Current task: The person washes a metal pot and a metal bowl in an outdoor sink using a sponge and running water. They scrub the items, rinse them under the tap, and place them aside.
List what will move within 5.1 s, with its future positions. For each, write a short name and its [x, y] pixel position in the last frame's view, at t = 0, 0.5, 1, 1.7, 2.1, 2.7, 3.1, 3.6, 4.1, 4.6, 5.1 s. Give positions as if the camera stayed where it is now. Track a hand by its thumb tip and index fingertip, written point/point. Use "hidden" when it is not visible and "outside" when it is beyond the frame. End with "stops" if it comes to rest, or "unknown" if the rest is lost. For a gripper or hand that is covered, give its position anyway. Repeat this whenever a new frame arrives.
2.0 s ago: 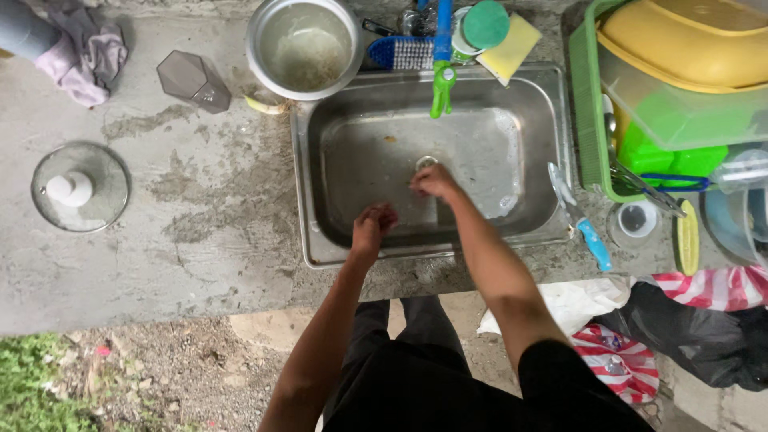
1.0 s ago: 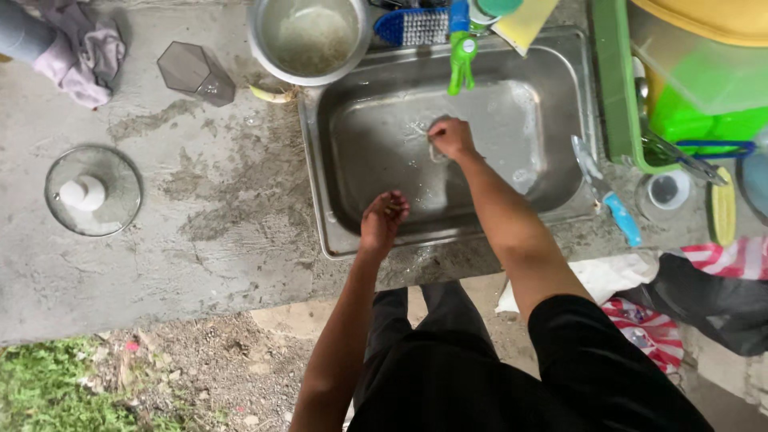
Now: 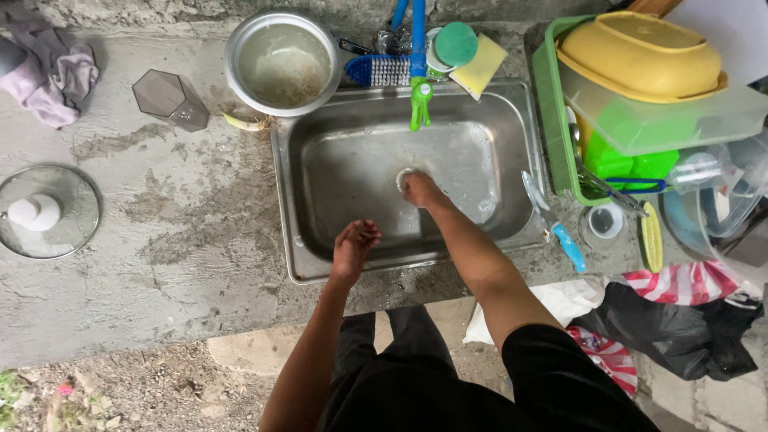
round metal pot: [283, 64] [283, 64] [283, 64] [283, 64] [283, 64] [283, 64] [283, 64] [283, 64] [283, 64] [265, 100] [225, 333]
left hand: [357, 222]/[369, 224] [361, 218]/[369, 219] [363, 221]/[365, 226] [370, 218]/[367, 216] [370, 217]/[378, 214] [372, 235]/[382, 244] outside [277, 419]/[279, 399] [248, 267]/[256, 255] [270, 214]/[268, 200] [235, 301]/[213, 289]
right hand: [405, 192]/[406, 189] [371, 230]/[369, 227] [408, 190]/[404, 178] [419, 172]/[415, 170] [381, 242]/[379, 222] [408, 238]/[406, 231] [388, 239]/[382, 238] [347, 191]/[342, 188] [306, 64]/[311, 71] [328, 114]/[323, 114] [319, 255]/[315, 252]

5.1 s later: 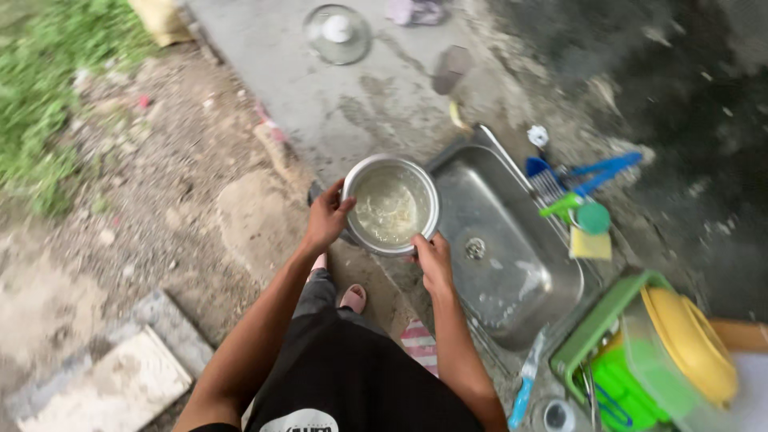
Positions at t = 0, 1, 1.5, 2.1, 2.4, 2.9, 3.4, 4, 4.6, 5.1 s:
round metal pot: [389, 205] outside outside [214, 204] [182, 195] [118, 219] [391, 275] [578, 336] [579, 291] [558, 274]
left hand: [352, 200]/[347, 181] outside outside [251, 223]/[259, 231] outside [174, 238]/[159, 186] [360, 258]/[364, 215] [511, 298]/[510, 261] [512, 251]/[507, 259] [493, 245]/[494, 255]
right hand: [414, 239]/[411, 235] outside outside [292, 202]/[295, 191] [269, 193]/[271, 178] [237, 218]/[243, 187] [373, 284]/[377, 282] [491, 322]/[488, 314] [517, 267]/[527, 249] [504, 269]/[501, 260]

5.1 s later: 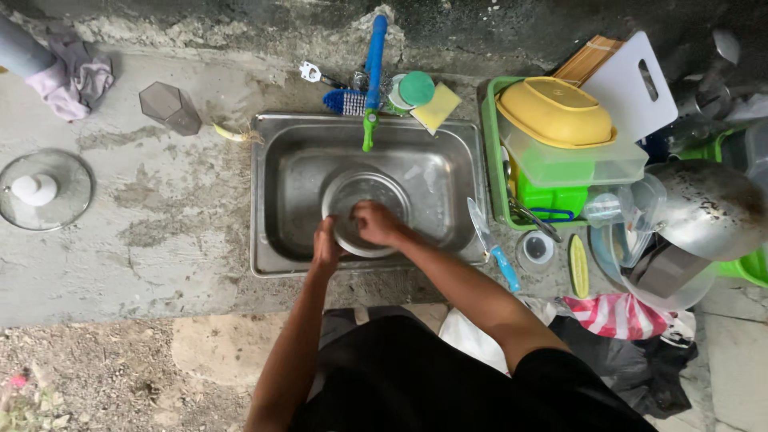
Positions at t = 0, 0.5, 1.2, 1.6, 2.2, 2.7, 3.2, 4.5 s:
round metal pot: [366, 212] [351, 212] [363, 194] [402, 184] [353, 218] [346, 234] [317, 230] [284, 265]
yellow sponge: [436, 108] [456, 105] [413, 185] [411, 212] [368, 194] [353, 214] [342, 258] hidden
left hand: [326, 220]/[342, 218] [318, 228]/[324, 217] [336, 193]/[319, 180] [378, 177]/[363, 156] [326, 208]/[322, 206] [313, 239]/[304, 215] [280, 249]/[268, 227] [266, 238]/[254, 234]
right hand: [362, 218]/[353, 214] [443, 130]/[455, 107] [451, 185]/[447, 179] [435, 239]/[403, 203] [386, 215]/[370, 207] [368, 231]/[350, 216] [347, 270]/[339, 260] [318, 286]/[315, 276]

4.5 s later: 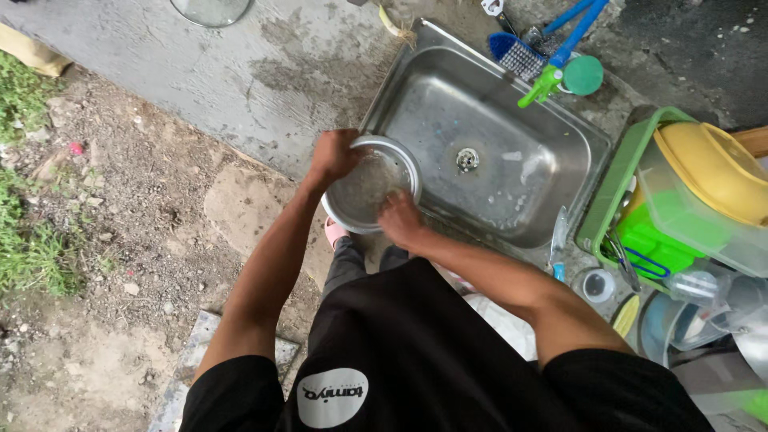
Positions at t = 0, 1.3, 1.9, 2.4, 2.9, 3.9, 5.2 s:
round metal pot: [371, 184] [377, 182] [379, 192] [379, 196] [378, 194] [385, 189] [506, 139]
yellow sponge: hidden [385, 221] [385, 235] [358, 232] [352, 227] [373, 222] [531, 129]
left hand: [369, 151]/[359, 142] [360, 155]/[345, 144] [395, 163]/[387, 147] [390, 163]/[375, 152] [387, 162]/[375, 153] [383, 154]/[365, 158] [485, 111]/[476, 119]
right hand: [386, 219]/[385, 209] [396, 232]/[388, 224] [397, 244]/[394, 236] [366, 246]/[363, 237] [348, 239]/[350, 227] [376, 244]/[372, 221] [535, 132]/[541, 112]

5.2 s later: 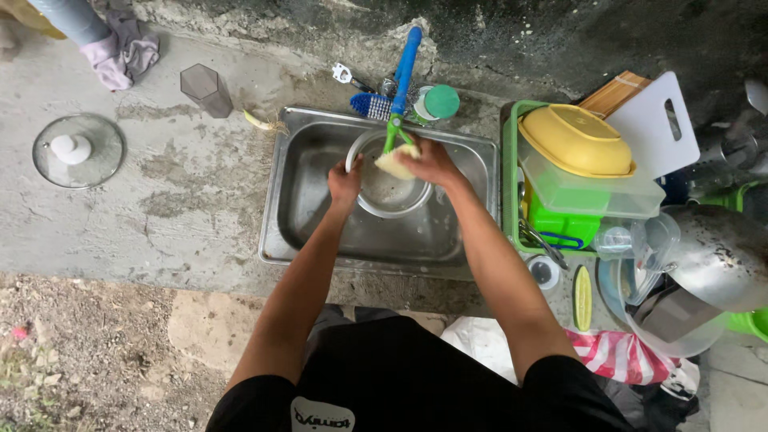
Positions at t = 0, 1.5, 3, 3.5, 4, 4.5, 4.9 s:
round metal pot: [391, 174] [372, 186] [375, 181] [373, 182] [367, 180] [350, 198] [250, 256]
yellow sponge: [397, 162] [378, 165] [389, 169] [395, 162] [393, 148] [404, 208] [317, 245]
green tap handle: [400, 130] [393, 130] [393, 130] [393, 130] [395, 122] [394, 107] [394, 107]
left hand: [360, 158]/[359, 166] [340, 177]/[343, 182] [348, 173]/[348, 180] [348, 174]/[349, 179] [342, 176]/[344, 178] [321, 200]/[323, 201] [218, 275]/[222, 268]
right hand: [400, 164]/[400, 144] [368, 171]/[370, 170] [377, 172]/[386, 168] [385, 158]/[390, 166] [384, 143]/[400, 122] [388, 193]/[395, 192] [296, 232]/[294, 222]

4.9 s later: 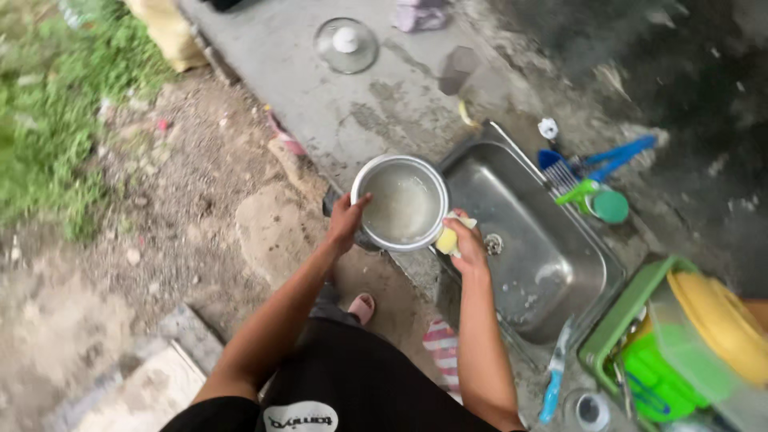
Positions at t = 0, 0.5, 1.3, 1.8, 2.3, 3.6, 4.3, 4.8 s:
round metal pot: [400, 203] [320, 234] [31, 199] [128, 171] [380, 218] [333, 170] [332, 177] [337, 177]
yellow sponge: [452, 236] [372, 231] [31, 153] [203, 184] [424, 268] [340, 158] hidden hidden
left hand: [368, 196]/[369, 194] [287, 251]/[270, 234] [1, 225]/[6, 220] [23, 184]/[60, 191] [377, 253]/[389, 240] [303, 167]/[297, 165] [304, 161]/[301, 155] [308, 166]/[303, 156]
right hand: [449, 215]/[450, 207] [357, 225]/[359, 211] outside/[1, 145] [185, 178]/[187, 160] [415, 255]/[424, 243] [343, 167]/[343, 150] [323, 185]/[325, 187] [347, 169]/[352, 165]

